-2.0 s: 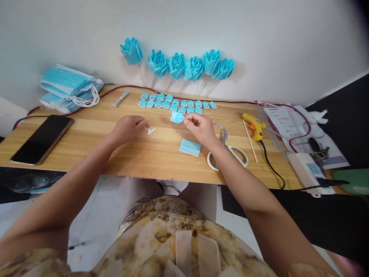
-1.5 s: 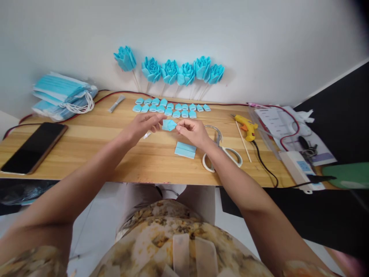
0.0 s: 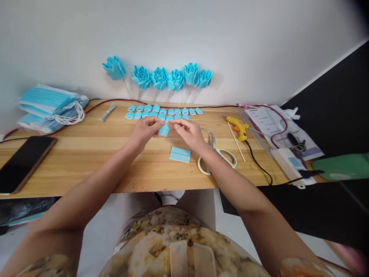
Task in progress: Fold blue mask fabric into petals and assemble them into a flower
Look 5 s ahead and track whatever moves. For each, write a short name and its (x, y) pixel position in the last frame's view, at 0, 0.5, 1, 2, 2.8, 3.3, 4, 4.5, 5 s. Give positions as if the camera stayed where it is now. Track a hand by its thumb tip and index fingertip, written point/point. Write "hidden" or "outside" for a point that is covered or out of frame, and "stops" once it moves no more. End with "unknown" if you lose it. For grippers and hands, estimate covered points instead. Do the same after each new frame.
folded blue fabric petal: (164, 129) (153, 119) (138, 127) stops
blue and white mask fabric piece: (180, 155) (180, 155) (180, 155) (174, 138) (163, 138) (167, 151) (173, 154) stops
white-handled scissors: (214, 152) (214, 152) (214, 152) (214, 152) (214, 152) (215, 154) (275, 148) (254, 200) (231, 164)
thin roll of white tape: (206, 138) (206, 138) (206, 138) (206, 138) (206, 138) (206, 138) (208, 135) (214, 119) (190, 122)
left hand: (166, 122)/(162, 127) (151, 113)/(149, 120) unknown
right hand: (174, 126)/(168, 125) (179, 122)/(172, 120) (177, 123)/(171, 123) (180, 140)/(178, 138) (208, 159)/(209, 149) (217, 151)/(218, 144) (266, 155)/(250, 143) (262, 181)/(222, 175) (237, 170)/(204, 161)

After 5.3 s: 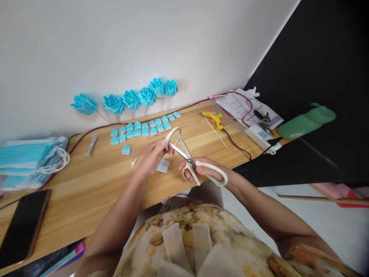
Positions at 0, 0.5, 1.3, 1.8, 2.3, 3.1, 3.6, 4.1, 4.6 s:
white-handled scissors: (195, 165) (198, 167) (195, 166) (199, 163) (194, 171) (197, 166) (198, 166) (198, 167) (235, 157)
thin roll of white tape: (174, 139) (168, 139) (184, 150) (187, 148) (180, 140) (185, 146) (184, 145) (185, 146) (186, 142)
left hand: (166, 139)/(172, 151) (170, 144)/(175, 149) (186, 161)/(187, 166) (181, 157)/(186, 159) (175, 144)/(177, 150) (180, 153)/(179, 161) (179, 153)/(181, 162) (183, 151)/(180, 160) (194, 149)/(190, 153)
right hand: (197, 168)/(181, 171) (199, 171)/(185, 173) (196, 172)/(184, 175) (199, 165)/(186, 170) (197, 188)/(180, 175) (201, 167)/(184, 171) (200, 163)/(185, 172) (196, 169)/(184, 178) (250, 160)/(230, 149)

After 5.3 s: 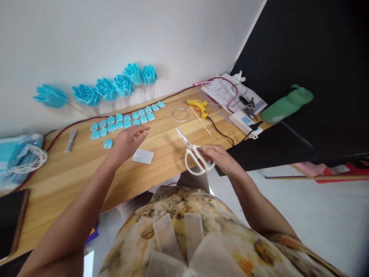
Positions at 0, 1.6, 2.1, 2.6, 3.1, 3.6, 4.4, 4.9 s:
blue and white mask fabric piece: (143, 156) (143, 156) (143, 156) (138, 150) (132, 138) (138, 131) (131, 137) (126, 134)
white-handled scissors: (193, 152) (170, 147) stops
small white paper scrap: (116, 156) (116, 156) (116, 156) (115, 157) (115, 157) (115, 157) (66, 181) (66, 181)
left hand: (146, 132)/(149, 129) (144, 151)/(144, 153) (143, 150)/(144, 152) (138, 146)/(137, 143) (130, 130)/(128, 119) (113, 157)/(116, 154) (110, 154)/(111, 143) (130, 132)/(132, 131)

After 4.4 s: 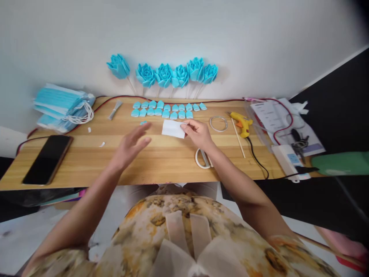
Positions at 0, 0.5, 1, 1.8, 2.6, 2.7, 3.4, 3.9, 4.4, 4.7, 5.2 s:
blue and white mask fabric piece: (174, 129) (168, 123) (171, 127) (174, 127) (174, 129) (175, 129) (176, 125) (178, 121) (171, 122) (173, 124) (174, 124)
left hand: (151, 138)/(152, 126) (173, 123)/(173, 122) (176, 128)/(175, 125) (177, 126)/(177, 123) (177, 132)/(177, 121) (178, 133)/(177, 122) (173, 127)/(172, 117) (179, 128)/(180, 131) (173, 124)/(172, 129) (176, 127)/(174, 132) (177, 128)/(174, 135)
right hand: (181, 125)/(180, 128) (186, 127)/(180, 120) (180, 131)/(179, 132) (183, 130)/(185, 133) (180, 132)/(180, 118) (180, 132)/(178, 119) (182, 129)/(178, 123) (182, 130)/(179, 119) (189, 129)/(182, 118) (183, 132)/(174, 132) (179, 131)/(178, 132)

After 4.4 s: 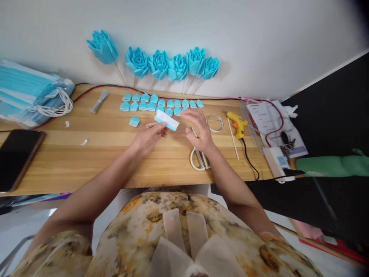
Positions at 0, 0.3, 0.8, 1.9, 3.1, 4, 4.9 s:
blue and white mask fabric piece: (167, 120) (168, 122) (169, 122) (170, 123) (176, 125) (176, 133) (172, 135)
left hand: (168, 123)/(167, 128) (171, 126)/(168, 131) (172, 127)/(169, 135) (173, 128)/(169, 136) (172, 127)/(169, 131) (178, 132)/(172, 136) (172, 130)/(171, 133)
right hand: (186, 129)/(178, 117) (179, 131)/(169, 131) (175, 131)/(173, 131) (174, 131)/(172, 133) (175, 133)/(172, 117) (175, 130)/(173, 125) (177, 132)/(174, 134)

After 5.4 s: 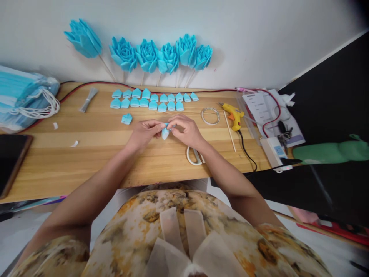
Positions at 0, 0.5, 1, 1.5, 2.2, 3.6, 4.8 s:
blue and white mask fabric piece: (165, 131) (165, 130) (172, 124) (169, 122) (167, 120) (169, 125) (164, 119)
right hand: (172, 128)/(168, 130) (169, 125)/(171, 131) (171, 125)/(176, 129) (173, 121)/(173, 121) (173, 124)/(172, 125) (170, 127)/(178, 130) (167, 126)/(170, 127)

